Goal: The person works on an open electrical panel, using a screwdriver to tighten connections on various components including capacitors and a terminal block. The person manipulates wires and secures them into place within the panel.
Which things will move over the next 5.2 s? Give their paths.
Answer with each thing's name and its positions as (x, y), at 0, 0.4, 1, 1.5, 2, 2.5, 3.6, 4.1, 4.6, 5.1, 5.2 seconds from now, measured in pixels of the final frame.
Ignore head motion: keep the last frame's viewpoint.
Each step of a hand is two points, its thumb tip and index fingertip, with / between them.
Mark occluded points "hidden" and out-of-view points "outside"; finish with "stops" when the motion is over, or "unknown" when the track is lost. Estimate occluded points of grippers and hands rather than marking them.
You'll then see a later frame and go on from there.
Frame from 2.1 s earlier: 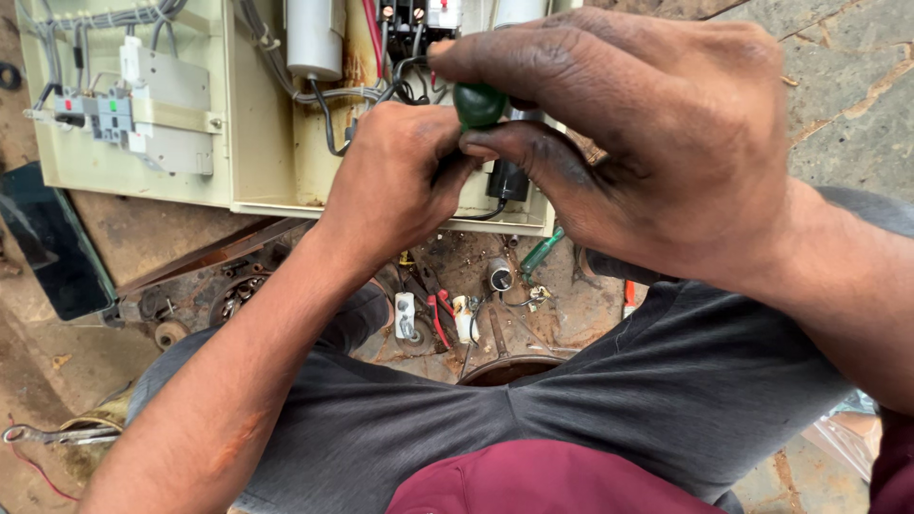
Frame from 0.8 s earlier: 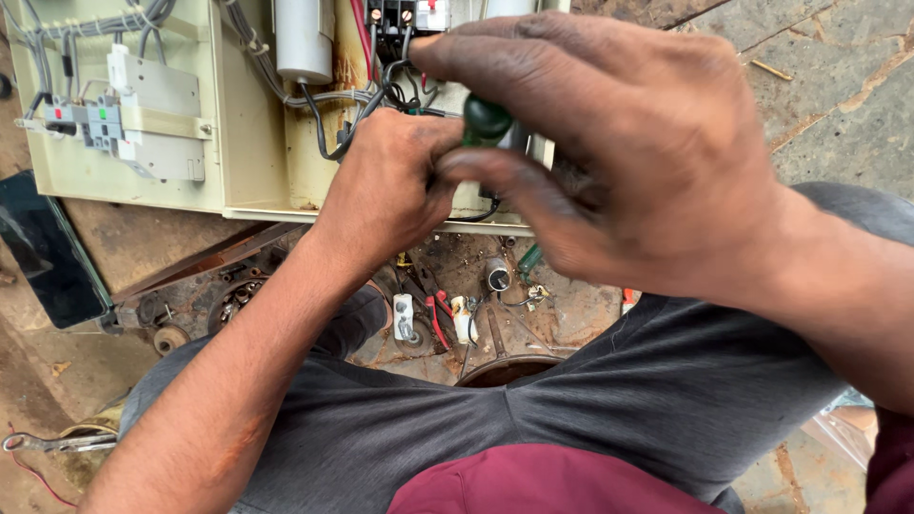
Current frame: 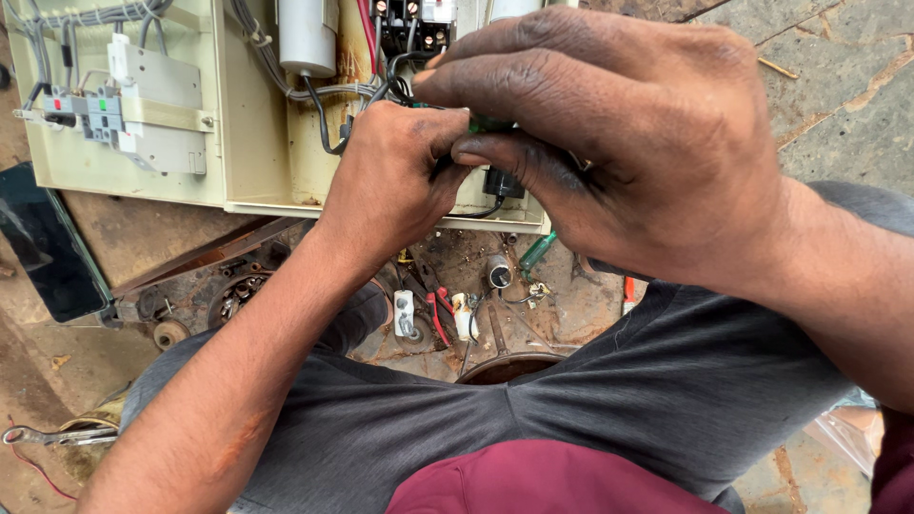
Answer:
large green-handled screwdriver: (483, 123) (473, 132) (463, 111) (468, 104) (475, 102) (458, 125) (459, 100) (460, 99) (455, 119) (463, 114) (476, 123)
left hand: (484, 149)/(464, 152) (479, 148)/(459, 157) (470, 142)/(479, 138) (457, 143)/(468, 128) (449, 148)/(486, 125) (452, 153)/(484, 127) (444, 143)/(467, 92) (446, 146)/(477, 83) (456, 199)/(453, 53) (472, 133)/(500, 134) (468, 127)/(494, 142)
right hand: (489, 144)/(462, 95) (529, 142)/(462, 84) (519, 141)/(473, 64) (529, 143)/(488, 71) (529, 147)/(512, 72) (516, 139)/(504, 80) (507, 114)/(491, 53) (507, 119)/(487, 57) (487, 144)/(459, 75) (525, 71)/(580, 4) (508, 84)/outside

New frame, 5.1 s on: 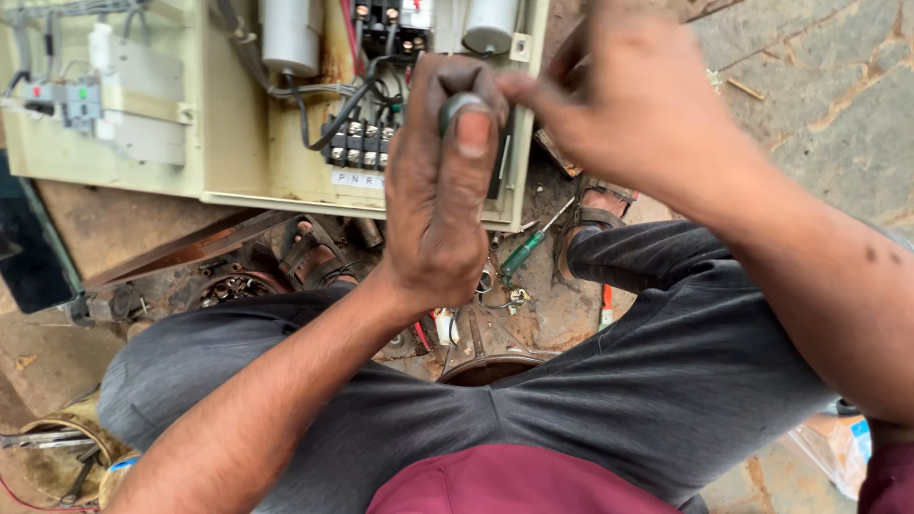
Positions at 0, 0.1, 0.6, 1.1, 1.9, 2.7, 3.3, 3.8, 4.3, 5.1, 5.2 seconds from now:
large green-handled screwdriver: (460, 109) (471, 117) (431, 83) hidden hidden hidden hidden hidden hidden hidden hidden
left hand: (468, 124)/(493, 131) (465, 118)/(487, 138) (452, 91)/(477, 114) (457, 82)/(490, 94) (469, 92)/(495, 127) (450, 99)/(482, 132) (455, 39)/(470, 79) (443, 86)/(484, 100) (492, 29)/(504, 74) (433, 8)/(454, 88) (430, 11)/(452, 82)
right hand: (517, 78)/(569, 19) (501, 91)/(557, 4) (489, 143)/(493, 96) (482, 147)/(463, 127) (476, 145)/(478, 108) (474, 146)/(476, 124) (462, 153)/(459, 111) (474, 139)/(469, 121) (470, 140)/(465, 116) (465, 136)/(460, 123) (466, 136)/(460, 125)

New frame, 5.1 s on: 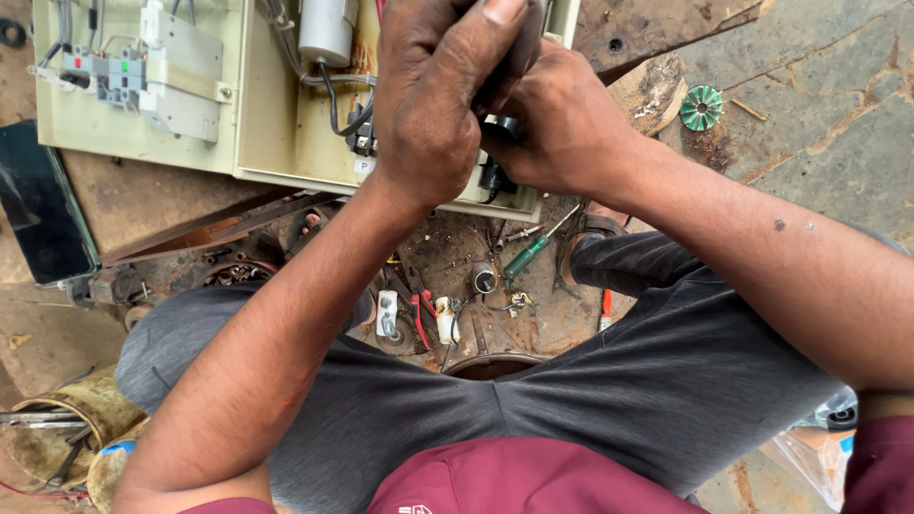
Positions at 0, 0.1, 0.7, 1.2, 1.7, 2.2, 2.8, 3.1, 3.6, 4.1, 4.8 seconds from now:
large green-handled screwdriver: hidden hidden hidden hidden hidden (484, 103) (471, 112) (464, 116) (467, 51) (581, 3) (582, 3)
left hand: (492, 1)/(498, 81) (488, 4)/(497, 74) (484, 22)/(495, 78) (495, 31)/(516, 65) (467, 69)/(488, 93) (493, 36)/(513, 66) (487, 22)/(491, 65) (456, 64)/(481, 87) (449, 16)/(462, 63) (440, 164)/(429, 153) (438, 172)/(425, 160)
right hand: (492, 133)/(489, 120) (493, 133)/(488, 122) (492, 132)/(484, 119) (492, 134)/(487, 111) (476, 147)/(486, 126) (472, 137)/(494, 116) (466, 141)/(474, 117) (469, 136)/(478, 114) (479, 115)/(490, 100) (545, 41)/(575, 35) (551, 48)/(571, 38)

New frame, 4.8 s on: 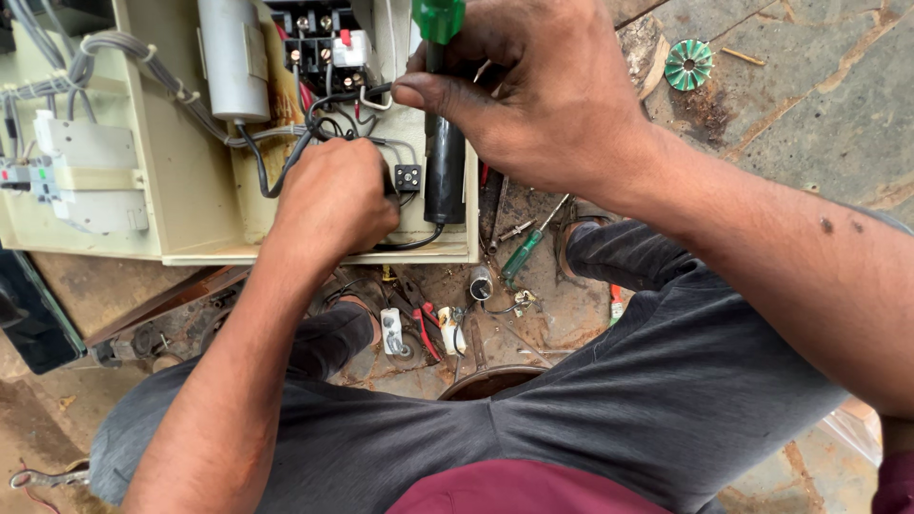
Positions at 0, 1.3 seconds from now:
large green-handled screwdriver: (436, 36) (393, 116)
left hand: (374, 206)/(361, 195) (317, 64)/(343, 77)
right hand: (414, 91)/(438, 73) (395, 176)/(398, 151)

